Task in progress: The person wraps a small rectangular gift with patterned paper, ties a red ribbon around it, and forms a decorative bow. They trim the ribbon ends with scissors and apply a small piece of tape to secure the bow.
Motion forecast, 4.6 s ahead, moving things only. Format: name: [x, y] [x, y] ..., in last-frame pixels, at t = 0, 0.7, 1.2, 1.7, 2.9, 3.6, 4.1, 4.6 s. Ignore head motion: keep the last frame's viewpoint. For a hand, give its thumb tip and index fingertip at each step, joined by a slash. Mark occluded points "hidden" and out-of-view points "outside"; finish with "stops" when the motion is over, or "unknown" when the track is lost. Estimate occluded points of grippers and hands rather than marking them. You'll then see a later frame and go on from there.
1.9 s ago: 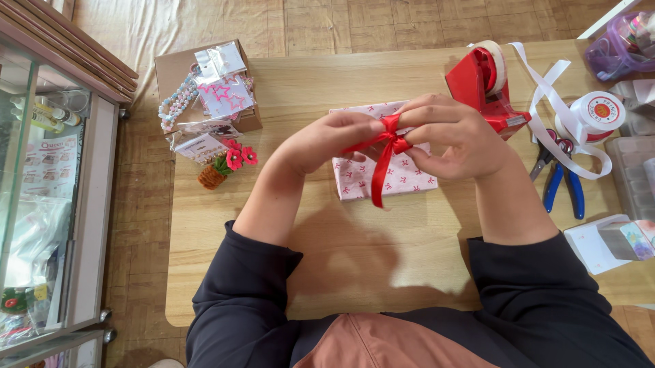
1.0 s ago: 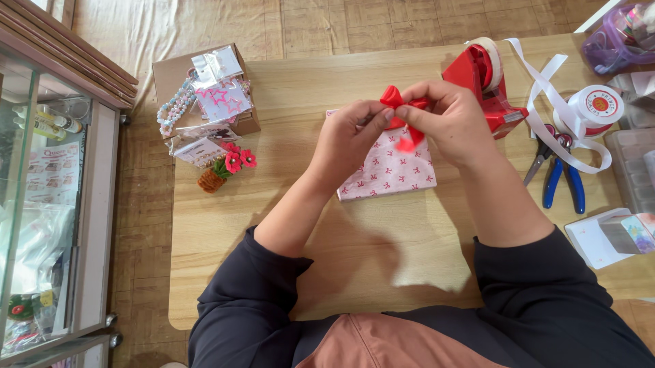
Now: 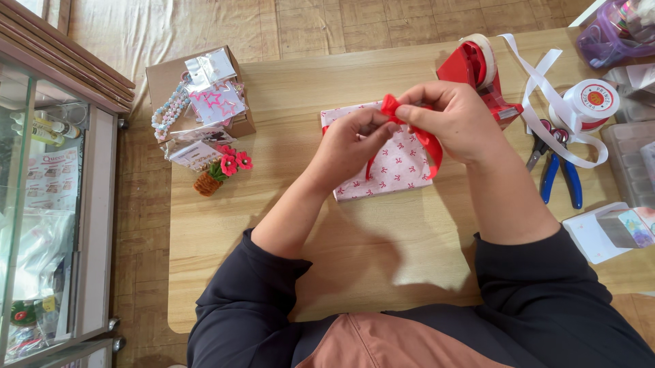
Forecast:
red ribbon bow: [399, 112] [390, 115] [378, 105] [360, 100] [388, 96] [378, 101] [378, 103] [384, 95]
left hand: [394, 128]/[395, 128] [385, 118]/[387, 112] [372, 105]/[374, 99] [354, 93]/[354, 87] [356, 100]/[370, 86] [376, 114]/[376, 108] [377, 110]/[382, 107] [369, 105]/[374, 98]
right hand: [402, 112]/[397, 109] [405, 116]/[407, 82] [410, 102]/[408, 84] [400, 130]/[393, 128] [399, 104]/[401, 87] [400, 100]/[403, 83] [394, 104]/[398, 98] [395, 98]/[398, 97]

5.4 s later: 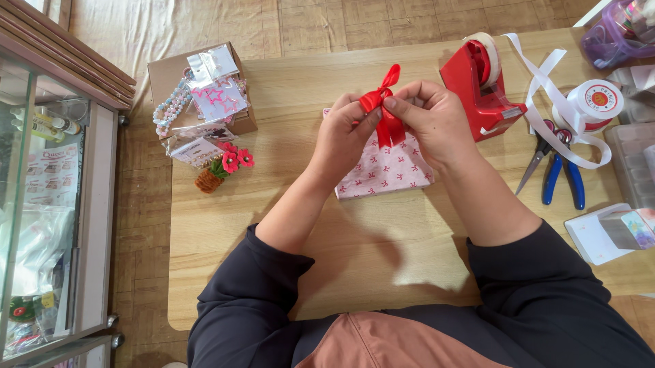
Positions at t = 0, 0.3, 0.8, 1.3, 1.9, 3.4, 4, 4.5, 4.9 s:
red ribbon bow: [383, 103] [379, 101] [376, 97] [390, 104] [380, 105] [381, 118] [380, 104] stops
left hand: [380, 114]/[383, 110] [383, 116]/[389, 117] [376, 105]/[384, 103] [385, 116]/[378, 118] [383, 111]/[386, 104] [364, 126]/[375, 83] [377, 111]/[376, 96] [376, 106]/[380, 100] [375, 104]/[379, 93]
right hand: [390, 100]/[393, 99] [388, 102]/[393, 99] [389, 98]/[400, 78] [390, 109]/[395, 97] [397, 110]/[400, 98] [395, 122]/[394, 109] [397, 108]/[406, 80] [396, 105]/[403, 88] [383, 119]/[374, 115]

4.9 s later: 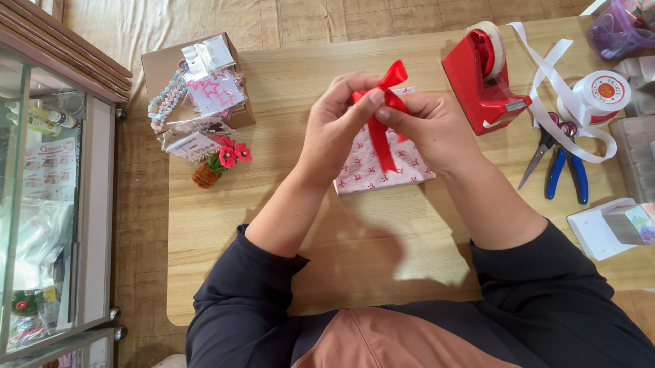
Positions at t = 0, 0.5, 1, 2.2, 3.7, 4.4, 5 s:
red ribbon bow: [383, 100] [383, 97] [374, 98] [398, 109] [380, 153] [363, 87] [373, 97]
left hand: [376, 98]/[381, 87] [381, 104]/[392, 98] [376, 106]/[385, 108] [389, 120]/[388, 126] [376, 161]/[375, 173] [360, 102]/[374, 96] [362, 109]/[379, 96]
right hand: [384, 114]/[375, 110] [383, 114]/[372, 107] [395, 112]/[402, 102] [405, 88]/[409, 105] [410, 143]/[379, 121] [412, 106]/[404, 64] [389, 126]/[384, 111]

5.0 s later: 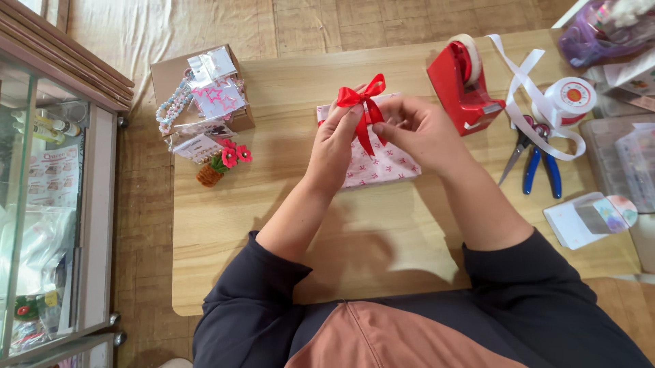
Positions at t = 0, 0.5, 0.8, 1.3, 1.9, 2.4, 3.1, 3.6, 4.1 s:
red ribbon bow: [362, 102] [356, 122] [357, 129] [357, 137] [354, 135] [348, 125] [345, 119] [352, 115] [363, 124]
left hand: [353, 113]/[368, 102] [359, 143]/[358, 131] [355, 141]/[359, 136] [357, 142]/[364, 136] [360, 137]/[366, 131] [351, 128]/[357, 125] [358, 130]/[360, 127] [376, 149]/[371, 144] [387, 144]/[384, 148]
right hand: [377, 129]/[373, 115] [377, 143]/[371, 133] [369, 143]/[374, 140] [368, 148]/[364, 146] [372, 160]/[374, 158] [370, 155]/[363, 158] [368, 160]/[364, 161] [379, 155]/[375, 159] [508, 159]/[493, 142]

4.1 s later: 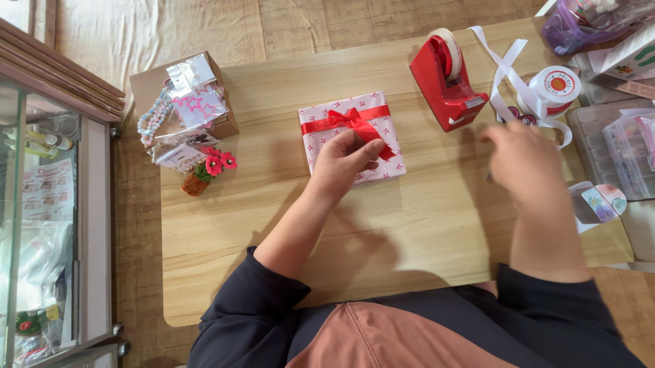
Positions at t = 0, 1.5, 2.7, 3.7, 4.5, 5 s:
red ribbon bow: [353, 125] [329, 119] [367, 82] [422, 108] stops
black-handled scissors: [519, 120] [483, 143] [480, 159] [460, 147] stops
loose white ribbon: [517, 84] [517, 84] [494, 100] [499, 107] stops
left hand: [377, 144]/[376, 148] [355, 130]/[356, 130] [399, 92]/[402, 89] [447, 122]/[448, 116] [450, 122]/[449, 121] [448, 121]/[448, 114]
right hand: [501, 153]/[486, 137] [496, 151]/[488, 131] [500, 172]/[504, 160] [427, 190]/[425, 169] [428, 185]/[424, 169] [427, 184]/[423, 173]

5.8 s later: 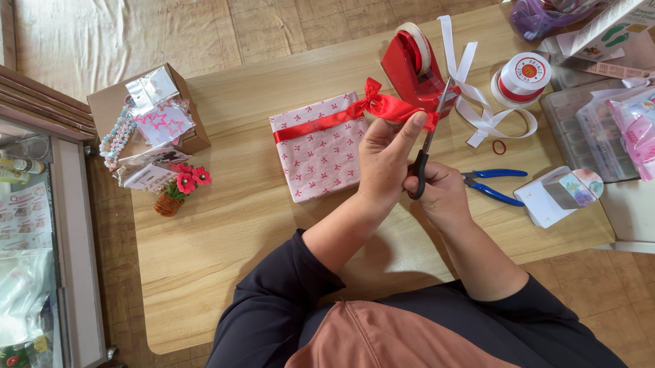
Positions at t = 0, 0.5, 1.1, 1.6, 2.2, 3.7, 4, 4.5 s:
red ribbon bow: [386, 105] [357, 91] [370, 96] [371, 97] [370, 97] [317, 137] [325, 138] [337, 138]
black-handled scissors: [426, 145] [405, 165] [410, 159] [412, 156] [412, 155] [375, 113] [364, 125] [362, 123]
left hand: [418, 119]/[417, 112] [389, 120]/[385, 118] [408, 130]/[396, 138] [409, 130]/[400, 134] [407, 127]/[397, 133] [351, 163]/[335, 163] [343, 159]/[327, 167] [347, 165]/[347, 165]
right hand: [406, 181]/[401, 174] [393, 216]/[390, 186] [395, 208]/[396, 188] [396, 203]/[398, 189] [394, 201]/[399, 191] [368, 147]/[377, 119] [360, 155]/[366, 127] [358, 155]/[363, 132]

